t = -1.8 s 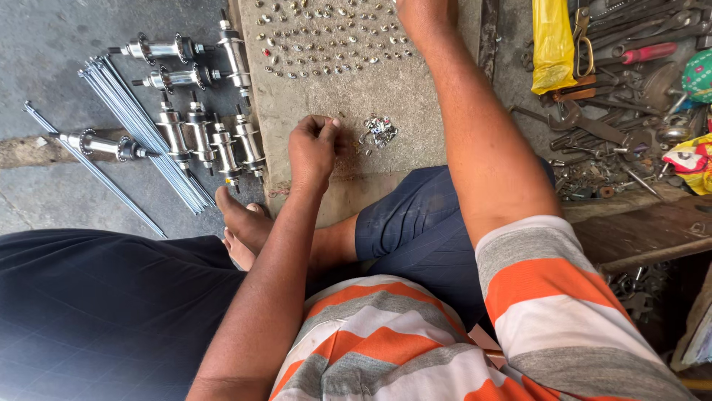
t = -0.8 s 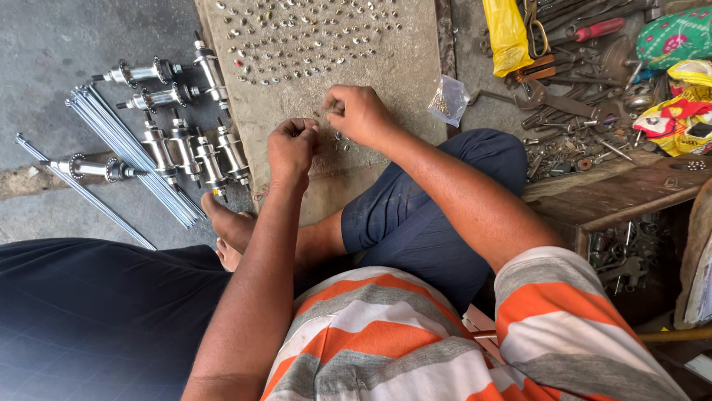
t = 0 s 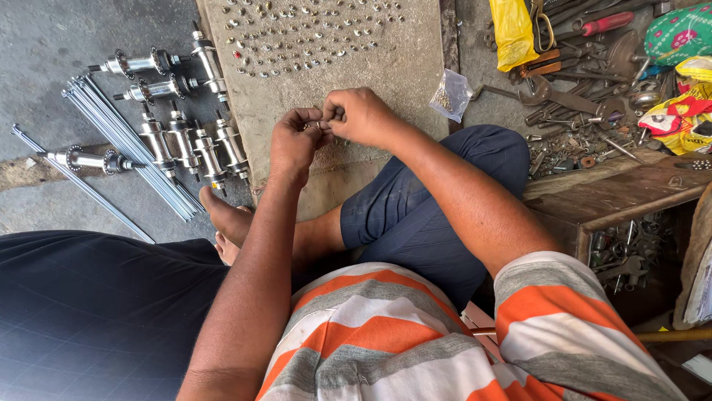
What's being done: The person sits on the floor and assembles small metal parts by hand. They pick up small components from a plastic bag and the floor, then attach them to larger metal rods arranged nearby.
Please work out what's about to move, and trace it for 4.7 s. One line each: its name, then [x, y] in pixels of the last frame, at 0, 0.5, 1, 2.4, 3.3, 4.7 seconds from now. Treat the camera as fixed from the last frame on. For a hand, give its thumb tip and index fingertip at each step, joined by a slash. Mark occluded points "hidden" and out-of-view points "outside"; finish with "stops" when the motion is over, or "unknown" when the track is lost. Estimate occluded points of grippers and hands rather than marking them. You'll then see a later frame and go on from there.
left hand: [319, 123]/[320, 115] [314, 117]/[319, 122] [311, 115]/[311, 116] [312, 117]/[323, 115] [303, 110]/[304, 114] [312, 118]/[310, 114]
right hand: [330, 119]/[332, 113] [381, 34]/[381, 25] [348, 108]/[349, 102] [384, 47]/[382, 44] [346, 109]/[346, 104] [342, 92]/[338, 84]

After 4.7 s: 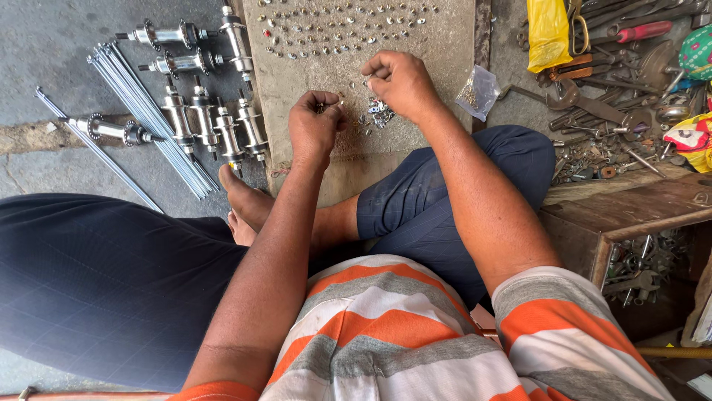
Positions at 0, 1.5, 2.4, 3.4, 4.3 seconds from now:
left hand: [338, 105]/[337, 100] [322, 98]/[333, 101] [328, 104]/[329, 105] [348, 109]/[342, 103] [325, 98]/[326, 98]
right hand: [370, 81]/[368, 72] [406, 49]/[405, 44] [351, 85]/[354, 83] [354, 112]/[349, 105] [402, 56]/[400, 45]

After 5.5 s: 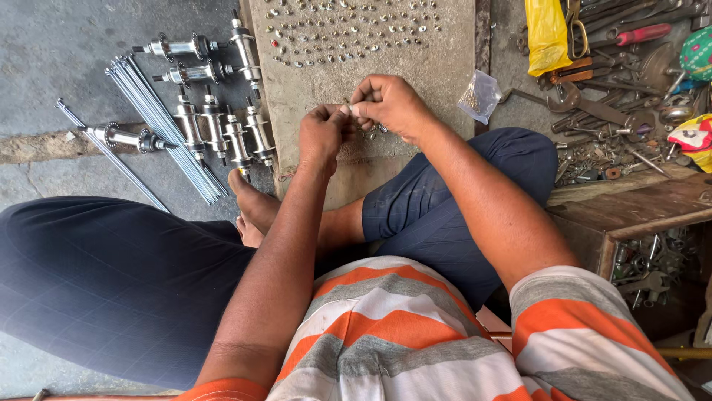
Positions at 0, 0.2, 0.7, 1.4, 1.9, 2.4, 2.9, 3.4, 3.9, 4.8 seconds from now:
left hand: [344, 107]/[346, 113] [345, 105]/[349, 111] [336, 104]/[349, 111] [324, 88]/[326, 100] [328, 100]/[325, 99] [343, 102]/[347, 110] [338, 106]/[350, 108] [333, 104]/[336, 106] [324, 100]/[323, 97] [336, 102]/[339, 111]
right hand: [355, 108]/[356, 103] [355, 106]/[354, 103] [356, 108]/[356, 103] [421, 53]/[425, 41] [367, 125]/[365, 116] [351, 105]/[350, 100] [364, 104]/[363, 96] [432, 44]/[435, 40] [365, 124]/[361, 116] [348, 107]/[345, 104]

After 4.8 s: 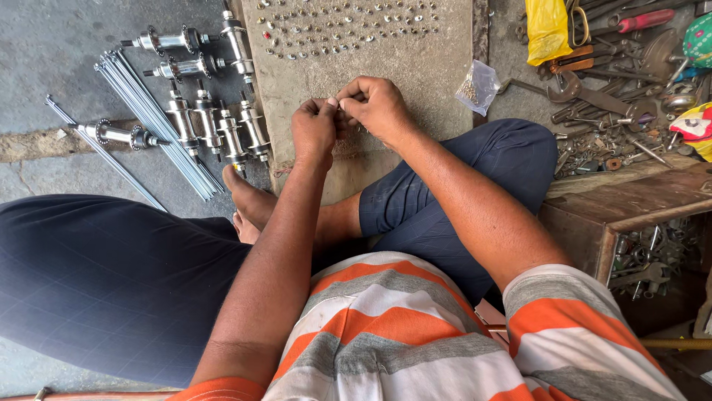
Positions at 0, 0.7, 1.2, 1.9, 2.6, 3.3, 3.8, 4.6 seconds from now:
small silver washer: [337, 102] [341, 101] [369, 52] [367, 45] stops
small silver washer: hidden hidden hidden hidden [355, 95] [334, 101] [330, 105] hidden
left hand: [332, 97]/[336, 106] [334, 97]/[343, 107] [315, 99]/[321, 96] [325, 88]/[329, 96] [339, 99]/[336, 103] [329, 97]/[334, 108] [321, 98]/[334, 109] [328, 94]/[332, 100]
right hand: [345, 102]/[341, 100] [344, 107]/[343, 99] [373, 53]/[375, 47] [365, 130]/[359, 122] [358, 91]/[358, 87] [339, 98]/[339, 96] [340, 102]/[341, 96] outside

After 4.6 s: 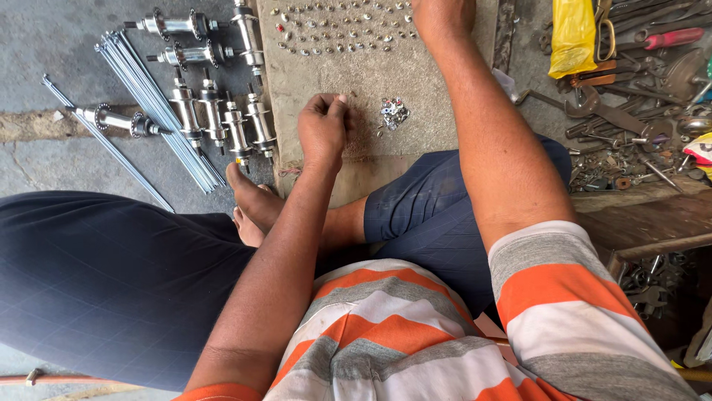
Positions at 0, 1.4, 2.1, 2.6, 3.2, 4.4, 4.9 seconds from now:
left hand: [342, 98]/[345, 104] [351, 103]/[356, 109] [348, 107]/[357, 110] [343, 105]/[345, 103] [346, 112]/[346, 106] [348, 113]/[361, 109] [348, 105]/[352, 110]
right hand: outside [362, 108]/[363, 104] outside unknown

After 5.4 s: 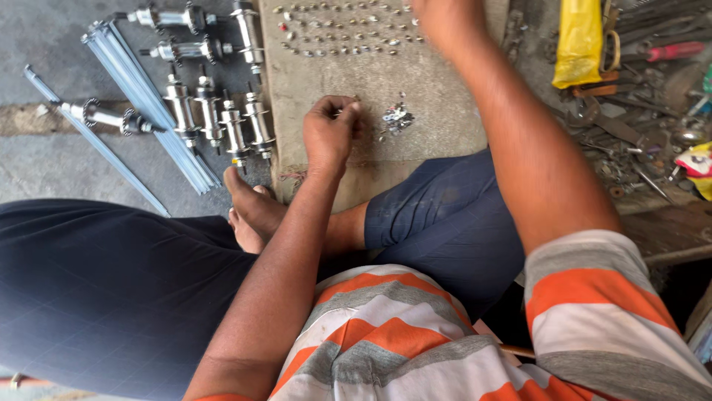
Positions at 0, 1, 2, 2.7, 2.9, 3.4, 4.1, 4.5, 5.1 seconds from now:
small silver washer: hidden hidden hidden hidden hidden hidden [382, 101] [371, 111] [359, 115]
left hand: [355, 105]/[355, 108] [361, 110]/[360, 119] [351, 116]/[357, 110] [343, 102]/[339, 103] [343, 103]/[342, 110] [347, 113]/[346, 111] [349, 114]/[348, 110] [361, 108]/[363, 112] [353, 113]/[363, 118]
right hand: [400, 44]/[398, 37] [370, 110]/[367, 107] [423, 8]/[431, 2] [405, 29]/[405, 26] [391, 109]/[390, 102] [388, 104]/[391, 99] [392, 95]/[398, 91] [379, 105]/[380, 100] [372, 115]/[373, 110]

